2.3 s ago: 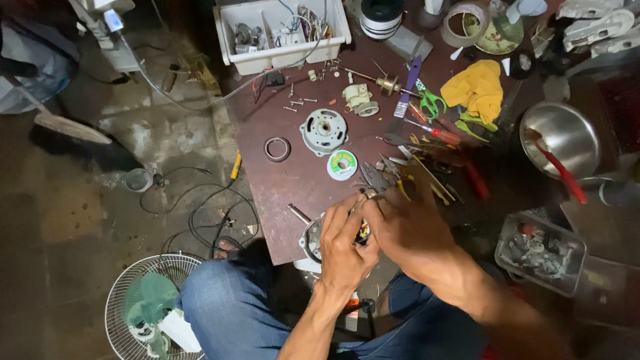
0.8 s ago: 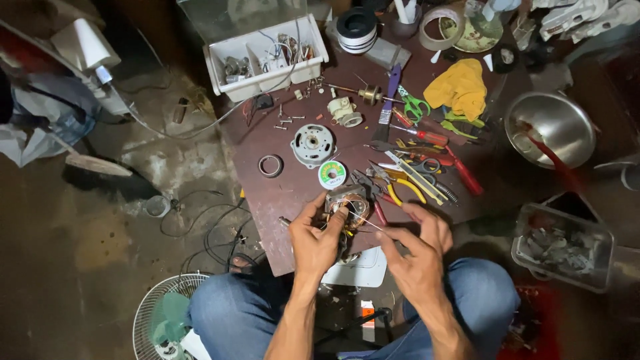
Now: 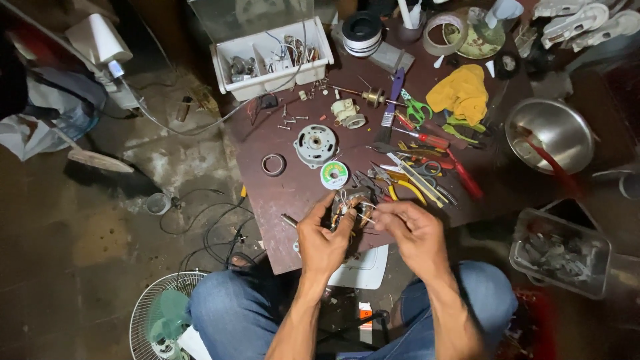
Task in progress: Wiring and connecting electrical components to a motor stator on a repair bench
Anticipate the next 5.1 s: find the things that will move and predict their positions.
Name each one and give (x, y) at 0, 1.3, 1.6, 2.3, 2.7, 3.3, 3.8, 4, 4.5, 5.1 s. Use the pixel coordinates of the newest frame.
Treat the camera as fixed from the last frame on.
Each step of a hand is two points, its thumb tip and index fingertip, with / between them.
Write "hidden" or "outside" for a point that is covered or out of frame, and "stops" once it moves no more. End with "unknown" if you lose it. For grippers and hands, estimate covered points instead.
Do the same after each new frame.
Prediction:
thin white tying string: (364, 212) (339, 196) (339, 196) (348, 194) (354, 193) (364, 206) (359, 207) (357, 208) (351, 210) hidden
left hand: (354, 213)/(337, 193) (351, 214)/(344, 194) (350, 217)/(345, 195) (352, 219)/(349, 199) (355, 214)/(343, 191) stops
right hand: (383, 217)/(379, 207) (343, 205)/(338, 190) (341, 203)/(335, 192) (339, 197)/(335, 198) (359, 174)/(351, 178) (374, 224)/(382, 224) (358, 206)/(369, 212) (350, 197)/(360, 204) (363, 213)/(374, 219) (344, 194)/(354, 209)

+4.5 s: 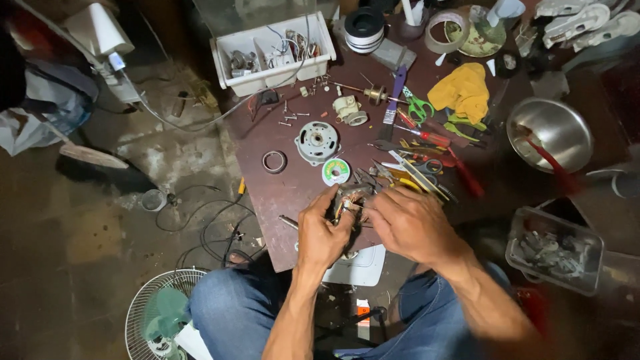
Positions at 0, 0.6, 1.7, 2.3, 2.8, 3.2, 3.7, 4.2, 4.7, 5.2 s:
motor stator with copper windings: (351, 204) (348, 210) (346, 206) (353, 212) (354, 218) (357, 219) (354, 214) stops
metal motor housing with mounting pin: hidden hidden hidden hidden (332, 244) (322, 243) (315, 245) (308, 235) stops
left hand: (351, 211)/(340, 183) (354, 214)/(344, 187) (353, 209)/(341, 185) (356, 209)/(348, 191) (351, 295)/(321, 200) (303, 274)/(317, 203) (332, 233)/(333, 198) (345, 204)/(348, 201) (344, 205)/(347, 201) (349, 203)/(357, 203)
right hand: (368, 211)/(378, 216) (348, 192)/(358, 206) (355, 188)/(361, 201) (355, 199)/(364, 205) (358, 199)/(356, 203) (360, 200)/(355, 202) (360, 212)/(355, 211) (374, 219)/(370, 218) (383, 218)/(380, 216) (379, 206)/(379, 209)

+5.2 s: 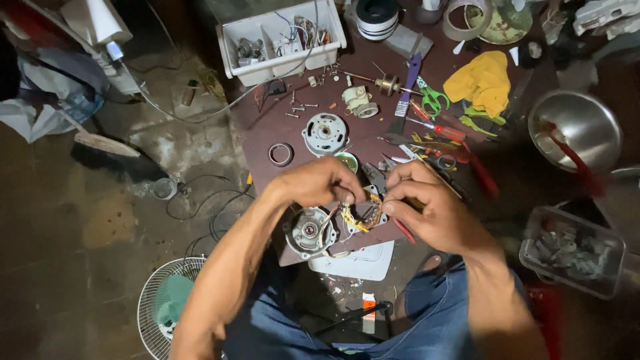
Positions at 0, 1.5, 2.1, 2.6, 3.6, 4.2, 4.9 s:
motor stator with copper windings: (362, 210) (371, 202) (363, 208) (369, 200) (373, 198) (365, 202) (365, 201)
thin white tying string: (372, 198) (372, 192) (376, 179) (374, 176) (373, 176) (368, 178) (367, 179)
left hand: (355, 201)/(364, 201) (360, 195)/(372, 196) (347, 194)/(372, 193) (352, 195)/(373, 194) (368, 183)/(374, 188) (347, 189)/(368, 191) (352, 190)/(369, 191)
right hand: (386, 206)/(386, 209) (386, 205)/(384, 212) (380, 201)/(372, 202) (380, 195)/(377, 200) (377, 205)/(371, 197) (368, 206)/(370, 199) (367, 206)/(369, 198)

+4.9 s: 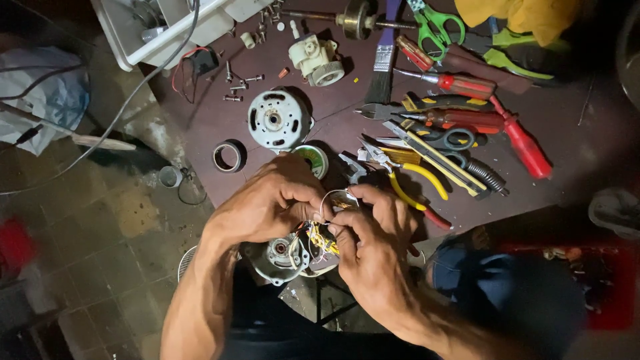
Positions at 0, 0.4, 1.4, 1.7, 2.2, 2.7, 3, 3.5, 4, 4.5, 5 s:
left hand: (310, 214)/(330, 218) (297, 216)/(329, 218) (301, 215)/(327, 220) (292, 220)/(328, 219) (305, 214)/(327, 219) (309, 213)/(320, 222) (306, 214)/(317, 222) (297, 215)/(315, 223) (293, 214)/(312, 225) (301, 215)/(312, 224) (298, 213)/(313, 226)
right hand: (337, 230)/(335, 223) (329, 226)/(333, 224) (326, 229)/(331, 225) (327, 229)/(327, 223) (333, 238)/(332, 221) (328, 235)/(330, 226) (329, 231)/(330, 222) (322, 235)/(323, 221) (328, 231)/(335, 209) (322, 233)/(324, 226) (328, 234)/(324, 223)

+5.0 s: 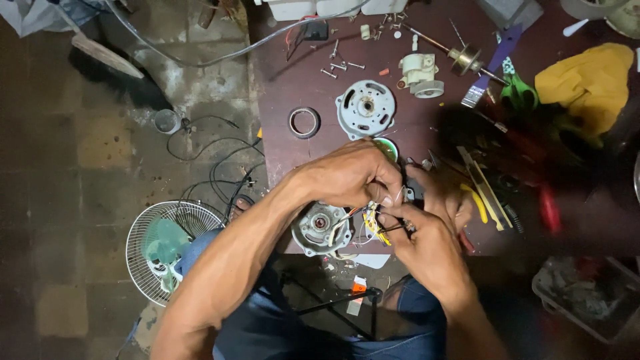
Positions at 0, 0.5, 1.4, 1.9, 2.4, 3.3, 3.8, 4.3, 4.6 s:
motor stator with copper windings: (388, 216) (389, 218) (395, 224) (399, 225) (399, 226) (399, 230) (402, 229) stops
thin white tying string: (400, 194) (397, 205) (393, 212) (395, 209) (394, 205) (392, 206) (395, 209) (399, 217) (394, 217)
left hand: (375, 193)/(393, 207) (376, 194)/(392, 209) (359, 245)/(362, 204) (354, 235)/(361, 199) (356, 228)/(359, 197) (361, 234)/(363, 213) (376, 234)/(372, 237) (371, 224)/(367, 232) (362, 218)/(360, 227)
right hand: (386, 221)/(382, 211) (415, 205)/(421, 192) (421, 208)/(407, 208) (418, 205)/(412, 211) (417, 205)/(412, 212) (420, 206)/(410, 210) (423, 206)/(411, 211) (424, 213)/(412, 219) (418, 217)/(408, 222)

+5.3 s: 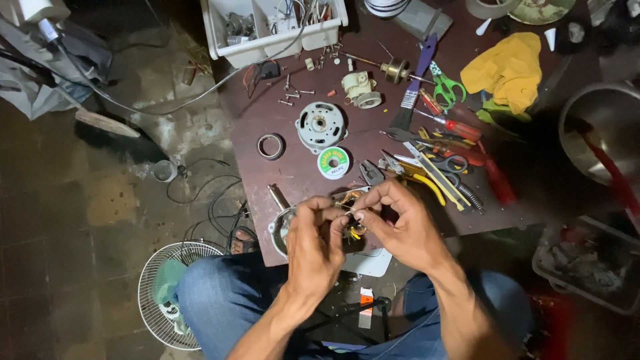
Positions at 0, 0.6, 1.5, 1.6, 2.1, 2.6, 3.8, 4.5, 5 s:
motor stator with copper windings: (353, 212) (353, 212) (353, 212) (353, 212) (358, 213) (344, 218) (333, 220) (329, 223) (342, 224)
thin white tying string: (349, 211) (348, 209) (357, 207) (360, 206) (364, 205) (352, 193) (348, 196) (342, 219) (350, 240)
left hand: (343, 221)/(331, 207) (347, 217)/(328, 197) (337, 217)/(336, 207) (337, 218)/(339, 207) (345, 224)/(346, 201) (340, 224)/(346, 202) (336, 229)/(343, 204) (330, 231)/(342, 205) (324, 211)/(340, 216)
right hand: (359, 215)/(364, 208) (361, 211)/(355, 219) (374, 205)/(390, 227) (385, 203)/(405, 228) (399, 190)/(419, 194) (361, 211)/(353, 216) (346, 227)/(356, 238) (332, 226)/(344, 235) (336, 245)/(342, 241)

